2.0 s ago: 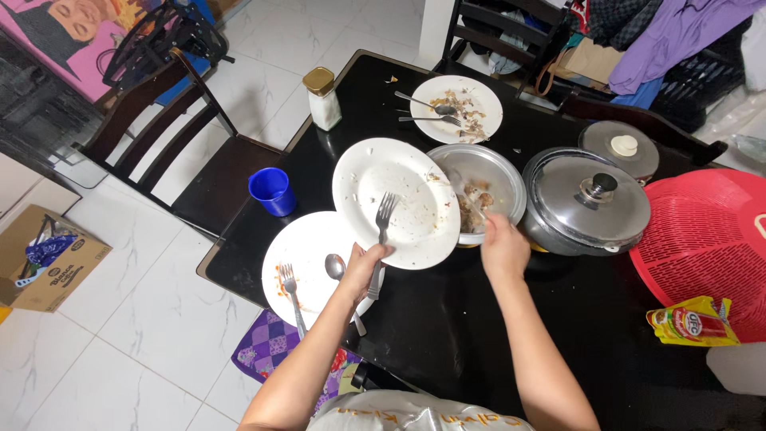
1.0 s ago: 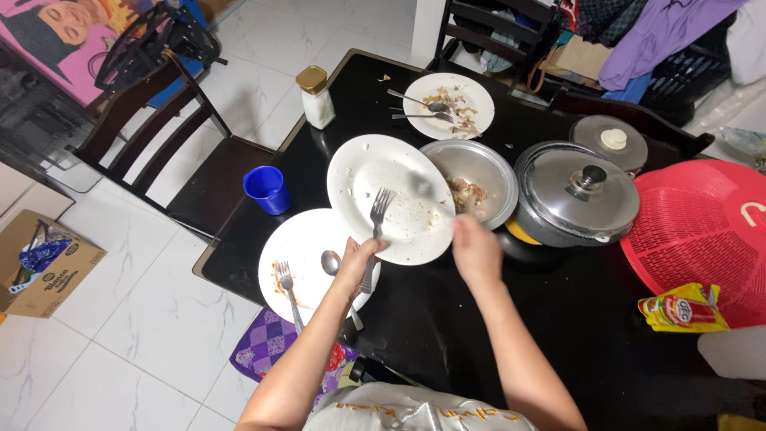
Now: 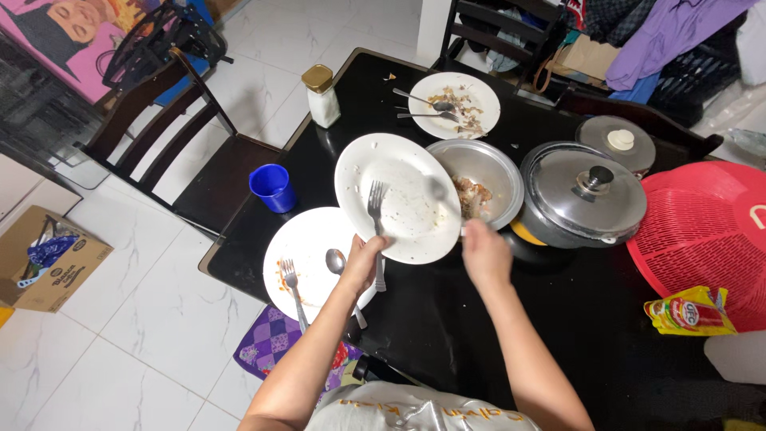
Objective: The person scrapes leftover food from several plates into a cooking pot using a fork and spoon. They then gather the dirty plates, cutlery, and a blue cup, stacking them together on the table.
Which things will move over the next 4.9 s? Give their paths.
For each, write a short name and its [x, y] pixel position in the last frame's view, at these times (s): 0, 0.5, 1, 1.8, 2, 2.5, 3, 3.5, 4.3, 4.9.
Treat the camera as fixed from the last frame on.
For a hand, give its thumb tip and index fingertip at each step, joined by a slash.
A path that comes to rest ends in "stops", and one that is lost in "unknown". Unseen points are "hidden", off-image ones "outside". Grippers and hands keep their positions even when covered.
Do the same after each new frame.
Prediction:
white plate with crumbs: [399, 198] [414, 208] [424, 218] [418, 226] [422, 230] [425, 228] [423, 226] [416, 219] [416, 222] [407, 216]
fork with ridged handle: [378, 230] [389, 239] [392, 252] [381, 256] [387, 255] [394, 254] [394, 251] [385, 245] [385, 247] [373, 244]
metal spoon: [449, 205] [439, 212] [446, 217] [489, 205] [429, 209] [434, 200] [428, 201] [455, 208] [436, 185] [472, 197]
left hand: [386, 241]/[388, 230] [397, 251]/[397, 236] [395, 266]/[401, 253] [384, 269]/[395, 251] [389, 268]/[398, 252] [397, 267]/[405, 248] [398, 267]/[406, 245] [390, 257]/[395, 237] [387, 263]/[394, 240] [378, 258]/[382, 234]
right hand: [465, 230]/[466, 228] [459, 234]/[461, 230] [474, 234]/[472, 235] [503, 223]/[506, 220] [464, 228]/[463, 225] [459, 222]/[460, 223] [455, 220]/[457, 219] [483, 227]/[482, 224] [462, 205]/[463, 205] [488, 216]/[490, 214]

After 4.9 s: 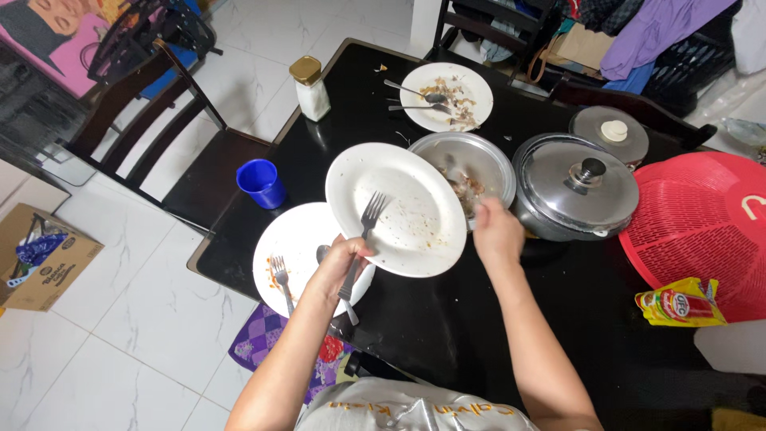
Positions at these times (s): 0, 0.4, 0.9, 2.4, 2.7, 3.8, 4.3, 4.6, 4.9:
white plate with crumbs: [396, 210] [387, 197] [380, 179] [174, 296] [179, 299] [274, 269] [326, 250] stops
fork with ridged handle: [363, 239] [363, 230] [374, 219] [174, 349] [177, 349] [264, 312] [312, 284] [314, 283] [348, 258]
metal spoon: [462, 188] [474, 202] [433, 212] [338, 263] [317, 265] [342, 236] [371, 252] [366, 257] [364, 247]
metal spoon: [333, 275] [333, 275] [333, 275] [333, 275] [319, 265] [343, 238] [371, 254] [365, 259] [360, 246]
metal fork: [285, 289] [285, 289] [285, 289] [285, 289] [285, 289] [342, 247] [372, 269] [364, 273] [358, 262]
left hand: [367, 253]/[372, 228] [369, 242]/[370, 226] [381, 230]/[374, 200] [183, 354]/[191, 328] [182, 355]/[190, 325] [269, 316]/[277, 299] [318, 286]/[321, 308] [321, 287]/[331, 302] [357, 262]/[367, 266]
right hand: [478, 207]/[480, 205] [484, 218]/[488, 215] [464, 226]/[467, 223] [342, 282]/[356, 283] [315, 297]/[329, 277] [342, 259]/[345, 263] [372, 277]/[375, 278] [362, 285]/[367, 288] [361, 275]/[363, 277]

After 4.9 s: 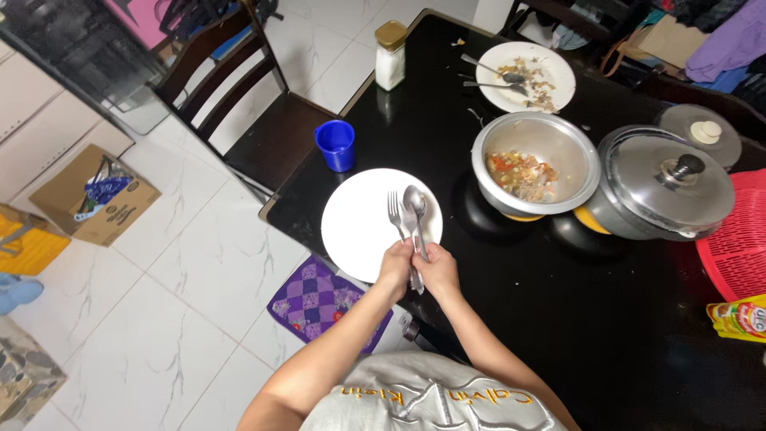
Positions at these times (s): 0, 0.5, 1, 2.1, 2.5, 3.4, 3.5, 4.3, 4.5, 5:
fork with ridged handle: [402, 235] [485, 179] [487, 174] [481, 167] [503, 185] [482, 175] [472, 176] [383, 231] [362, 232] [353, 238]
metal spoon: [420, 225] [519, 173] [547, 176] [552, 173] [556, 179] [564, 173] [563, 178] [403, 235] [374, 237] [374, 237]
metal spoon: [415, 224] [497, 173] [502, 163] [493, 155] [519, 183] [490, 170] [485, 169] [391, 230] [370, 228] [363, 233]
metal fork: [412, 239] [491, 184] [493, 175] [487, 165] [512, 188] [487, 176] [478, 177] [388, 243] [367, 241] [356, 249]
left hand: [411, 240]/[420, 245] [498, 184]/[503, 188] [505, 176]/[508, 182] [482, 173]/[483, 170] [502, 200]/[506, 195] [482, 185]/[484, 183] [474, 184]/[474, 186] [391, 259]/[383, 250] [368, 261]/[364, 247] [248, 265]/[244, 250]
right hand: [414, 253]/[416, 255] [507, 203]/[501, 200] [550, 195]/[551, 187] [560, 205]/[562, 195] [561, 206]/[563, 194] [570, 209]/[572, 196] [568, 210]/[570, 199] [399, 265]/[405, 257] [406, 256]/[409, 252] [373, 241]/[371, 236]

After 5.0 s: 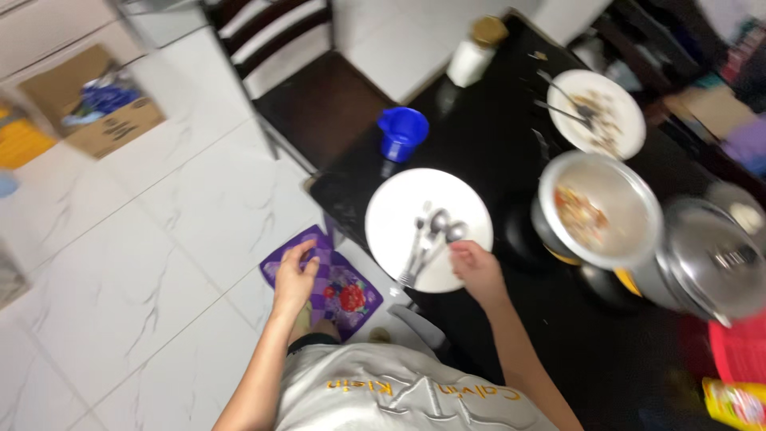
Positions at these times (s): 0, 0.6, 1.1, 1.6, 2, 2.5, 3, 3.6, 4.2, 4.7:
dark wooden chair: [305, 84] [305, 84] [305, 84] [291, 54] [323, 53] [340, 77] [370, 123] [416, 157] [458, 193] [468, 195]
glass jar with gold lid: [476, 51] [476, 51] [476, 51] [476, 51] [476, 51] [476, 51] [476, 51] [476, 51] [476, 51] [587, 106]
blue plastic cup: [403, 133] [403, 133] [403, 133] [403, 133] [403, 133] [403, 133] [403, 133] [403, 133] [403, 133] [536, 201]
left hand: [316, 258]/[312, 240] [183, 130]/[189, 112] outside outside outside outside/[343, 3] [376, 37]/[388, 64] [421, 89]/[436, 112] [502, 142]/[508, 149] [562, 131]/[597, 86]
right hand: [452, 256]/[448, 248] [318, 129]/[320, 123] [314, 79]/[325, 80] [282, 34]/[290, 38] [267, 31]/[274, 39] [296, 66]/[297, 70] [334, 106]/[333, 101] [399, 147]/[394, 145] [473, 184]/[470, 190] [512, 199]/[521, 214]

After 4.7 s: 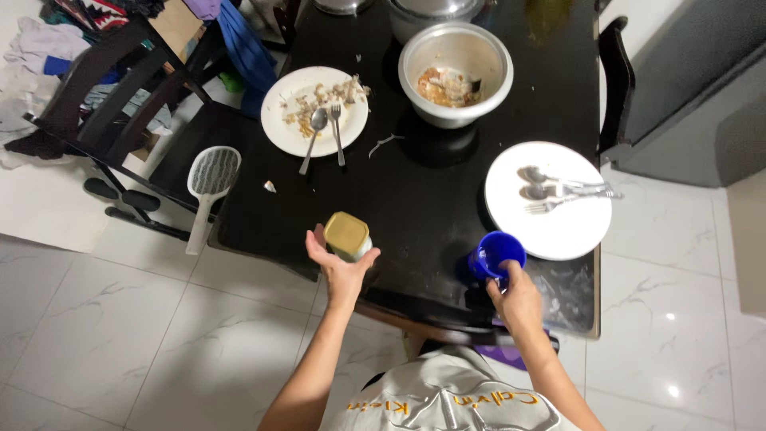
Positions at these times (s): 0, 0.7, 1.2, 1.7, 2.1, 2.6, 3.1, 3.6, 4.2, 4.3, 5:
glass jar with gold lid: [349, 237] [340, 215] [335, 182] [291, 81] outside outside outside outside stops
blue plastic cup: [498, 257] [442, 214] [480, 171] [463, 160] [476, 139] stops
white plate with fish bones and scraps: [315, 111] [315, 111] [315, 111] [315, 111] [315, 111] [315, 111] [315, 111] [315, 111] [333, 84] [334, 81] [325, 74]
thin fish bone: [384, 142] [384, 142] [384, 142] [384, 142] [384, 142] [384, 142] [384, 142] [384, 142] [384, 142] [384, 142] [402, 142]
left hand: [377, 252]/[311, 233] [361, 224]/[298, 187] [356, 200]/[317, 151] [310, 93]/[271, 63] outside outside outside [314, 32]/[301, 7] [304, 119]/[304, 118] [305, 118]/[302, 115] [301, 119]/[299, 115]
right hand: [487, 280]/[501, 265] [445, 240]/[446, 224] [464, 188]/[476, 181] [434, 169]/[458, 150] [375, 131]/[379, 120] [363, 52]/[362, 45] [361, 56]/[360, 57] [443, 56]/[444, 50] [412, 97]/[415, 93] [409, 106]/[414, 96] [399, 138]/[399, 133]

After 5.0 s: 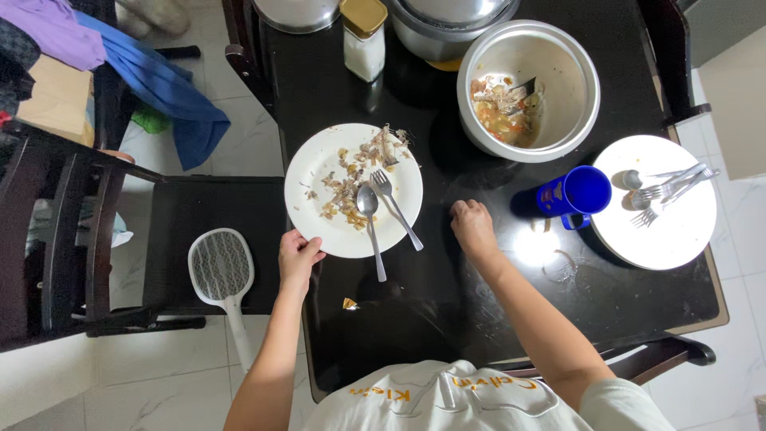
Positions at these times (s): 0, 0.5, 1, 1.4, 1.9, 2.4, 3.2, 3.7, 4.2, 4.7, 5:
white plate with fish bones and scraps: [353, 190] [366, 193] [353, 229] [353, 229] [353, 229] [342, 213] [404, 169] [420, 166] [454, 171] [478, 172] [459, 163]
metal fork: [395, 208] [395, 208] [395, 208] [395, 208] [395, 208] [388, 213] [489, 134] [534, 147] [590, 224] [628, 253] [628, 253]
metal spoon: [372, 226] [372, 226] [372, 226] [372, 226] [372, 226] [365, 240] [407, 198] [408, 196] [427, 188] [465, 177] [443, 188]
thin fish bone: [454, 213] [550, 88] hidden hidden hidden hidden hidden hidden hidden hidden hidden
small yellowish food scrap: [349, 304] [349, 304] [349, 304] [413, 236] [511, 130] hidden hidden hidden hidden hidden hidden
left hand: [318, 238]/[307, 230] [331, 233]/[318, 224] [363, 318]/[359, 303] [377, 336]/[383, 326] [336, 255]/[331, 251] [328, 261]/[325, 236] [354, 213]/[359, 189] [356, 212]/[359, 185] [375, 207]/[379, 179] [416, 203]/[408, 172] [404, 192]/[394, 163]
right hand: [458, 217]/[455, 211] [563, 105]/[562, 100] [456, 272]/[451, 266] [386, 332]/[385, 319] [510, 144]/[519, 144] [391, 243]/[407, 227] [510, 158]/[509, 150] [546, 170]/[548, 166] [593, 244]/[602, 244] [473, 222]/[481, 193] [503, 212]/[484, 193]

